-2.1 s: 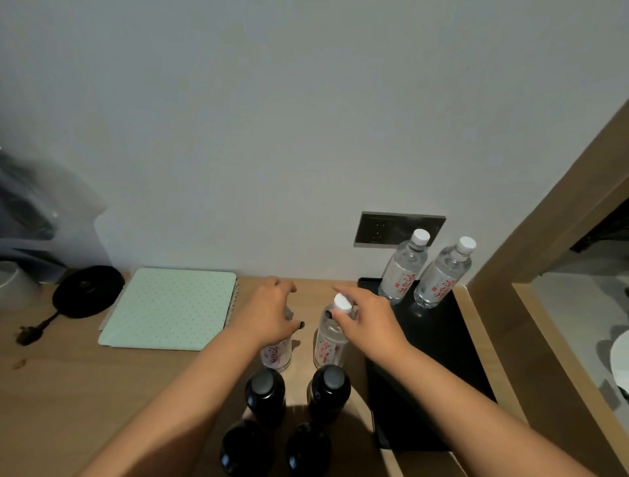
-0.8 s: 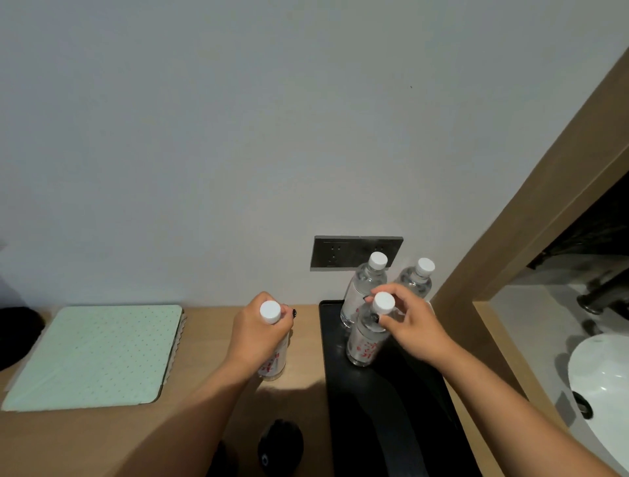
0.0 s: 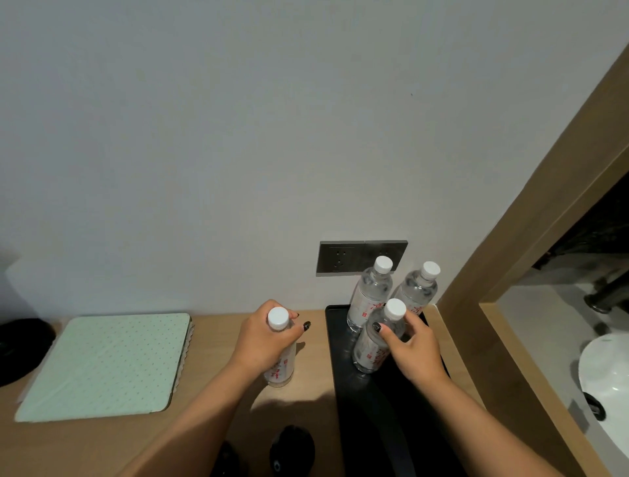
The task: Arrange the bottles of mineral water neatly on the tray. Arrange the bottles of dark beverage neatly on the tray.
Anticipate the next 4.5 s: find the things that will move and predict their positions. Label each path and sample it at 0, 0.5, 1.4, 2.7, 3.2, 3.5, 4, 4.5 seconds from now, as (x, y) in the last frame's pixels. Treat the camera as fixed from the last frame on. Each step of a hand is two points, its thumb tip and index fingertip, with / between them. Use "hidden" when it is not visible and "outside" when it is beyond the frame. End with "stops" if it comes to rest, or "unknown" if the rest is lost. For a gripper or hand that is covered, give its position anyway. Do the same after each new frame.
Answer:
clear water bottle with white cap: (376, 338) (377, 340) (398, 336) (394, 336) (388, 330) (389, 330) (383, 335) (383, 335)
clear water bottle with white cap: (280, 350) (277, 347) (336, 326) (428, 343) (417, 340) (416, 336) (423, 336) (426, 334)
dark beverage bottle with black cap: (227, 461) (227, 461) (227, 461) (227, 461) (227, 461) (227, 461) (227, 461) outside
left hand: (303, 325)/(290, 315) (290, 367)/(279, 327) (337, 330)/(327, 315) (403, 331)/(394, 273) (402, 332)/(396, 303) (405, 339)/(391, 292) (347, 360)/(315, 312) (225, 447)/(215, 404)
right hand: (377, 328)/(385, 306) (376, 327)/(385, 305) (348, 407)/(375, 338) (449, 310)/(444, 297) (437, 317)/(436, 298) (435, 311)/(433, 291) (442, 321)/(452, 285) (306, 463)/(290, 425)

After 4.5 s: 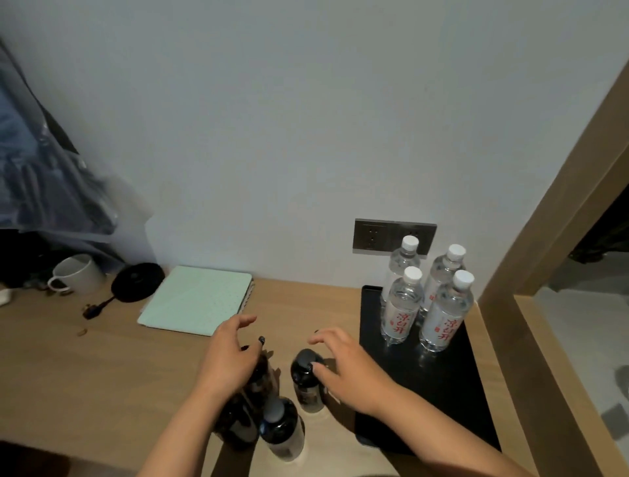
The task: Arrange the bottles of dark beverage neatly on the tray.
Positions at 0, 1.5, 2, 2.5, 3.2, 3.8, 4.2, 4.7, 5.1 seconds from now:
dark beverage bottle with black cap: (258, 379) (359, 373) (404, 354) (399, 338) (407, 326) (407, 326) (413, 337) (412, 340) (403, 343)
dark beverage bottle with black cap: (309, 381) (297, 375) (314, 374) (314, 366) (327, 360) (411, 375) (458, 372) (451, 356) (449, 355)
left hand: (258, 339)/(256, 312) (341, 322)/(349, 292) (315, 361)/(339, 343) (314, 352)/(327, 328) (330, 338)/(340, 326) (428, 359)/(419, 336) (418, 331)/(416, 310) (419, 336)/(416, 312) (409, 335)/(407, 314)
right hand: (310, 359)/(304, 335) (342, 391)/(370, 362) (385, 374)/(410, 355) (383, 355)/(410, 335) (375, 394)/(382, 368) (384, 397)/(419, 373) (432, 401)/(457, 378) (429, 379)/(451, 359) (434, 381)/(453, 357)

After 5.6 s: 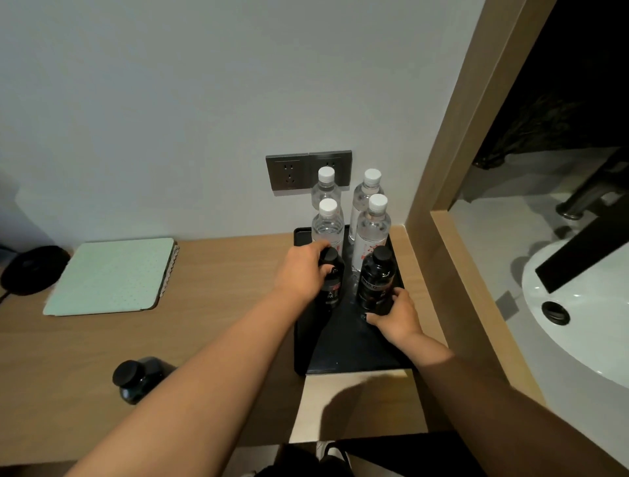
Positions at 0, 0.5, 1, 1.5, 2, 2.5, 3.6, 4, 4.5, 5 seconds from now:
dark beverage bottle with black cap: (215, 383) (215, 383) (213, 391) (225, 396) (262, 388) (324, 322) (335, 319) stops
dark beverage bottle with black cap: (143, 380) (143, 380) (143, 380) (143, 380) (143, 380) (143, 380) (143, 380) (143, 380) (152, 389) (174, 389)
left hand: (329, 268)/(330, 248) (261, 309)/(263, 290) (199, 388)/(213, 356) (198, 366)/(205, 355) (254, 345)/(249, 346) (325, 285)/(322, 289) (332, 313)/(328, 289) (237, 316)/(242, 290) (147, 374)/(153, 346) (139, 348)/(146, 350)
right hand: (365, 317)/(393, 289) (265, 362)/(267, 346) (210, 429)/(218, 406) (186, 442)/(219, 388) (222, 425)/(259, 387) (302, 348)/(327, 320) (324, 348)/(339, 316) (323, 364)/(345, 343) (208, 424)/(220, 401) (165, 435)/(200, 371)

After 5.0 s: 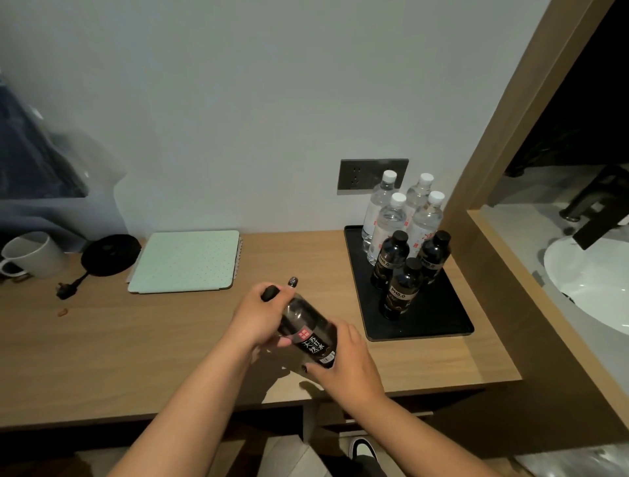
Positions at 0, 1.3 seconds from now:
dark beverage bottle with black cap: (305, 328) (432, 289)
left hand: (293, 286)/(291, 291) (419, 281)/(417, 261)
right hand: (303, 361)/(323, 314) (427, 307)/(431, 286)

